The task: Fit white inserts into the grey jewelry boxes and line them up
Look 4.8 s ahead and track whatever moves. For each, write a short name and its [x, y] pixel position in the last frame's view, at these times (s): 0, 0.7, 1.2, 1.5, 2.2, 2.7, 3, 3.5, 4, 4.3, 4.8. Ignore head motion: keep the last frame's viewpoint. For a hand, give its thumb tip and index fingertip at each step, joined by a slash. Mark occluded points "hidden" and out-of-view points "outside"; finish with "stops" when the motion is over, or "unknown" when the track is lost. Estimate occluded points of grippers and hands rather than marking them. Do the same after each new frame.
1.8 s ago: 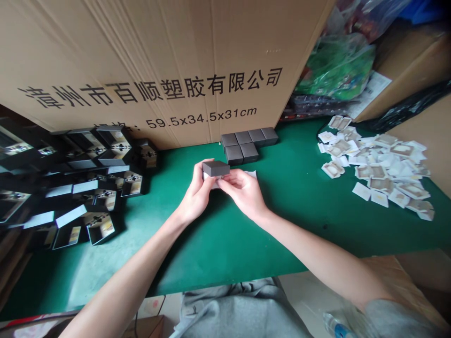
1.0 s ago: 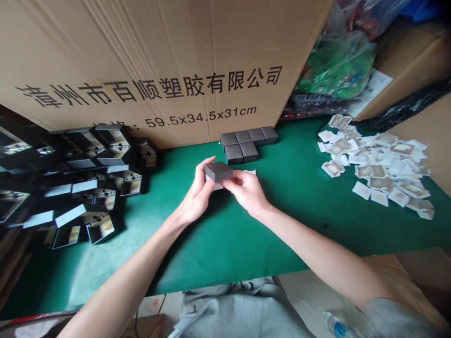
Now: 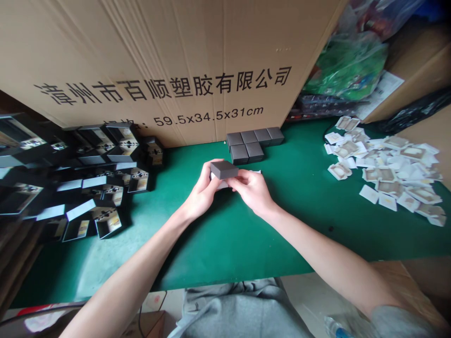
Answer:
grey jewelry box with white lining: [223, 173] [222, 172] [214, 170] [215, 171] [222, 176] [223, 166] [223, 168] [222, 170] [226, 172] stops
left hand: [223, 173]/[224, 163] [221, 173]/[223, 161] [213, 166]/[221, 159] [216, 168]/[223, 162] [222, 174]/[228, 166] [222, 173]/[223, 160] [222, 173]/[222, 160] [223, 175]/[223, 163] [229, 182]/[226, 164] stops
right hand: [224, 178]/[226, 181] [225, 176]/[227, 173] [221, 183]/[222, 171] [221, 182]/[223, 169] [224, 178]/[224, 174] [226, 176]/[226, 164] [223, 179]/[226, 164] [227, 175]/[225, 166] [227, 179]/[227, 165] stops

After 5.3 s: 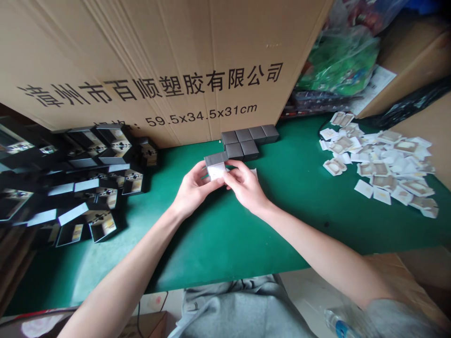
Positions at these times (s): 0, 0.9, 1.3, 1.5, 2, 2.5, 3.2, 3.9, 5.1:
grey jewelry box with white lining: [216, 168] [222, 176] [219, 175] [222, 174] [222, 175] [214, 177] [210, 175] [211, 176] [204, 172]
white square insert: hidden hidden hidden hidden hidden hidden hidden [284, 189] [227, 179]
left hand: [225, 181]/[220, 160] [221, 178]/[225, 166] [219, 175]/[222, 166] [221, 176]/[223, 166] [222, 177]/[222, 167] [221, 174]/[220, 171] [215, 169]/[216, 170] [215, 169]/[218, 171] [208, 165]/[211, 168]
right hand: [222, 173]/[224, 165] [224, 175]/[224, 170] [223, 174]/[222, 170] [221, 175]/[223, 169] [222, 175]/[222, 170] [226, 173]/[223, 174] [300, 148]/[296, 139] [287, 204]/[279, 197] [233, 177]/[231, 166]

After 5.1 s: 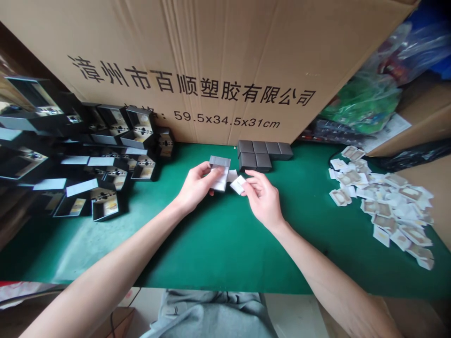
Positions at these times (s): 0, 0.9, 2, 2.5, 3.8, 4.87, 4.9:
grey jewelry box with white lining: [219, 174] [227, 181] [231, 195] [235, 200] [238, 190] stops
left hand: [225, 168]/[225, 171] [230, 177]/[231, 169] [238, 188]/[238, 184] [240, 194]/[237, 192] [240, 210]/[243, 177] [239, 201]/[239, 177] [239, 200]/[239, 176]
right hand: [245, 184]/[245, 174] [247, 189]/[245, 183] [244, 189]/[242, 181] [238, 189]/[238, 183] [242, 182]/[241, 175] stops

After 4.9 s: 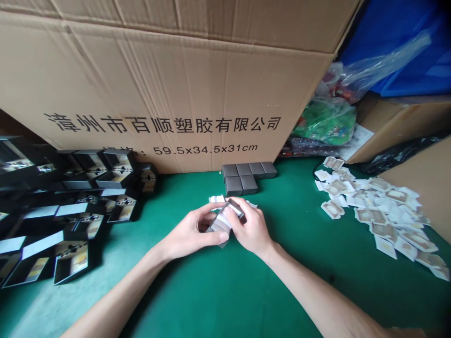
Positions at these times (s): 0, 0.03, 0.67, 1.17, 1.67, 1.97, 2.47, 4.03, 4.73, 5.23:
grey jewelry box with white lining: [225, 221] [225, 220] [222, 214] [222, 216] [219, 230] [222, 234] [220, 233] [263, 181] stops
white square insert: [230, 214] [229, 214] [227, 207] [226, 210] [229, 221] [231, 226] hidden hidden hidden hidden
left hand: [227, 235]/[227, 205] [227, 232]/[227, 204] [222, 226]/[222, 202] [224, 231]/[225, 222] [216, 242]/[226, 239] [222, 249]/[233, 242] [228, 239]/[232, 234] [228, 229]/[228, 237] stops
right hand: [230, 209]/[226, 201] [229, 209]/[226, 200] [236, 200]/[225, 201] [235, 203]/[222, 200] [235, 208]/[212, 214] [233, 211]/[214, 219] [225, 224]/[213, 224] [264, 188]/[264, 178] unknown

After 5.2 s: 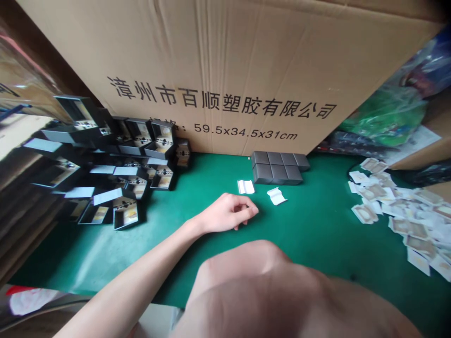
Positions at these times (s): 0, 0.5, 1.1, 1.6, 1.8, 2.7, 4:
open grey jewelry box without lining: [79, 121] [79, 121] [75, 118] [239, 188] [258, 195] [237, 190] [239, 187]
creased white hinge liner: [276, 196] [276, 196] [276, 196] [276, 196] [276, 196] [276, 196] [263, 196]
left hand: [258, 210]/[255, 218] [252, 210]/[256, 215] [244, 206]/[253, 214] [236, 177]/[240, 190] [235, 171]/[248, 188] [238, 171]/[248, 181] [238, 168]/[250, 177]

